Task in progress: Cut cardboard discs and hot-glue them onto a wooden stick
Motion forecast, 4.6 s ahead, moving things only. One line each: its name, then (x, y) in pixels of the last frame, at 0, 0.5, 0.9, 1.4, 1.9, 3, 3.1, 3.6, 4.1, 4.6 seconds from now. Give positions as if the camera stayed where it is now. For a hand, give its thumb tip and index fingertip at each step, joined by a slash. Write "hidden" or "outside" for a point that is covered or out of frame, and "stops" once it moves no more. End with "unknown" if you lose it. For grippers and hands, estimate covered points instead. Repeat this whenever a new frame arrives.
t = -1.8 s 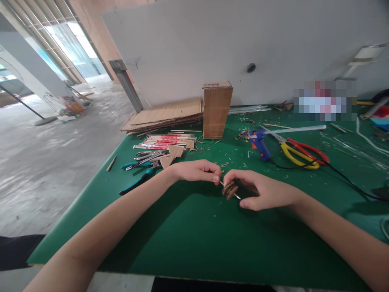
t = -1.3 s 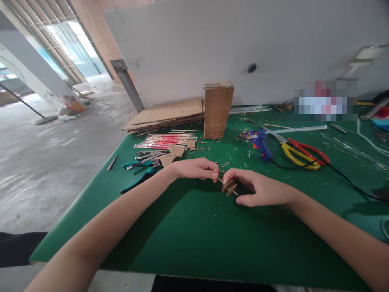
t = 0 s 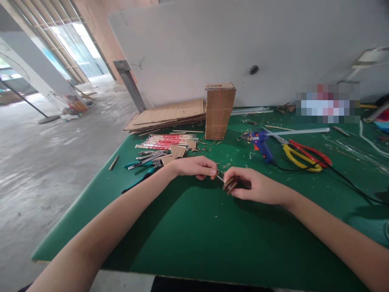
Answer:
stack of cardboard discs: (230, 185) (230, 186) (233, 186) (235, 188) (257, 174) (239, 166) (239, 166) (242, 161) (241, 163) (238, 163)
thin wooden skewer: (221, 179) (221, 180) (221, 179) (222, 180) (221, 165) (206, 156) stops
pale wooden stick: (188, 131) (188, 131) (188, 131) (188, 131) (188, 131) (188, 131) (188, 131) (190, 130) (192, 124) (197, 105)
left hand: (218, 175)/(213, 180) (218, 175)/(211, 180) (218, 174)/(210, 182) (217, 173)/(207, 181) (212, 160)/(204, 170) (177, 133)/(180, 134) (177, 134)/(180, 133) (177, 133)/(182, 131) (176, 112)/(177, 112) (198, 113)/(199, 116)
right hand: (232, 194)/(226, 187) (232, 194)/(227, 187) (233, 195)/(228, 187) (235, 197)/(230, 189) (254, 183)/(250, 175) (237, 170)/(235, 164) (237, 169)/(236, 163) (241, 162)/(237, 153) (240, 165)/(236, 158) (238, 167)/(235, 161)

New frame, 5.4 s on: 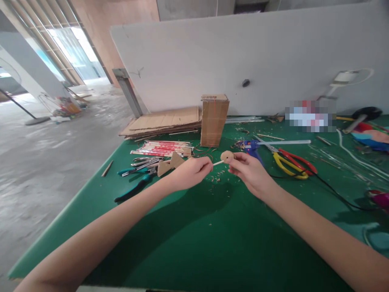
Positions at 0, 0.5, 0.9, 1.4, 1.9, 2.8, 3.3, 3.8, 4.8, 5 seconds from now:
stack of cardboard discs: (227, 157) (226, 161) (223, 162) (220, 162) (215, 164) (211, 171) (215, 161) (211, 164) (220, 171) (220, 174)
pale wooden stick: (215, 164) (217, 166) (215, 165) (212, 166) (209, 167) (207, 171) (209, 162) (207, 164) (214, 171) (215, 173)
left hand: (212, 165)/(210, 173) (213, 167)/(210, 174) (211, 167)/(209, 172) (210, 165)/(207, 175) (209, 165)/(204, 176) (209, 168)/(200, 178) (207, 163)/(203, 169) (207, 164)/(201, 172) (210, 172)/(213, 174) (211, 172)/(214, 178)
right hand: (227, 159)/(228, 158) (225, 168)/(227, 159) (231, 166)/(224, 161) (228, 173)/(221, 161) (225, 179)/(216, 163) (223, 189)/(212, 171) (225, 179)/(217, 162) (221, 184)/(212, 167) (226, 174)/(224, 176) (227, 176)/(223, 177)

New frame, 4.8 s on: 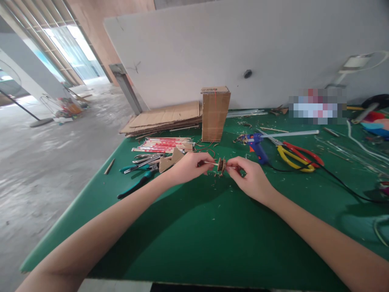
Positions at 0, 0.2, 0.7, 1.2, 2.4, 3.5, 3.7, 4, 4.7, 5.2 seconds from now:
stack of cardboard discs: (222, 165) (222, 168) (221, 171) (223, 167) (213, 154) (206, 149) stops
pale wooden stick: (216, 165) (217, 167) (216, 170) (218, 166) (214, 154) (206, 149) stops
blue hot glue gun: (255, 142) (255, 142) (255, 142) (255, 142) (255, 142) (254, 152) (244, 158) (241, 161) (240, 163) (241, 164)
left hand: (211, 166)/(214, 168) (212, 167)/(215, 172) (212, 171)/(213, 178) (213, 167)/(215, 171) (208, 154)/(206, 155) (202, 150)/(201, 149) (200, 149)/(199, 148) (201, 149)/(199, 149) stops
right hand: (228, 168)/(226, 170) (229, 170)/(225, 172) (228, 173)/(223, 176) (229, 169)/(225, 172) (261, 144)/(270, 150) (241, 162)/(239, 162) (232, 167)/(232, 170) (230, 169)/(231, 173) (229, 170)/(235, 176) (229, 170)/(235, 175)

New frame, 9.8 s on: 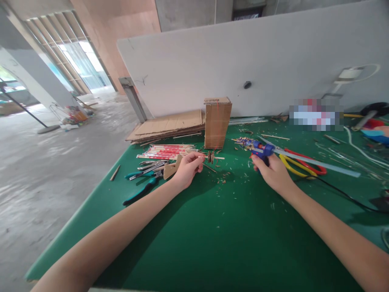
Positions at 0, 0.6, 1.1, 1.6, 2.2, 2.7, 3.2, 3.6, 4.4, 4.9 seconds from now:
stack of cardboard discs: (211, 157) (204, 167) (208, 169) stops
blue hot glue gun: (259, 150) (262, 149) (259, 153) (252, 164) (241, 168) stops
left hand: (205, 157)/(204, 158) (211, 166)/(217, 168) (206, 162)/(213, 160) (206, 160)/(209, 164) (209, 161)/(209, 166) (208, 161)/(209, 165) (208, 161)/(211, 163) stops
right hand: (251, 156)/(253, 160) (254, 155)/(255, 160) (252, 158)/(253, 164) (245, 171)/(243, 175) (234, 177)/(235, 181) (234, 177)/(235, 183) (233, 177)/(236, 184) (233, 177)/(235, 183) (233, 176)/(233, 180) (233, 177)/(231, 178)

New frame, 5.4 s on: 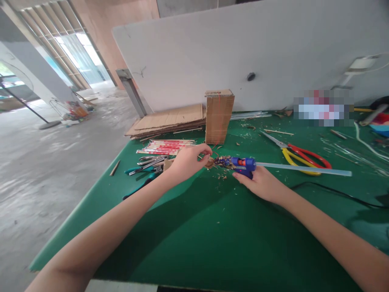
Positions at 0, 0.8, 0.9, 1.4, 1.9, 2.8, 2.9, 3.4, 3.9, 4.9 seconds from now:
blue hot glue gun: (243, 165) (243, 165) (243, 165) (242, 165) (243, 166) (243, 166) (243, 166) (252, 153) (257, 130) (251, 134)
right hand: (234, 173)/(237, 179) (235, 173)/(237, 179) (235, 173)/(237, 179) (234, 173)/(238, 180) (234, 173)/(236, 177) (234, 173)/(235, 177) (234, 173)/(234, 176) (244, 160)/(245, 166) (254, 135)/(256, 133) (279, 149)/(288, 143)

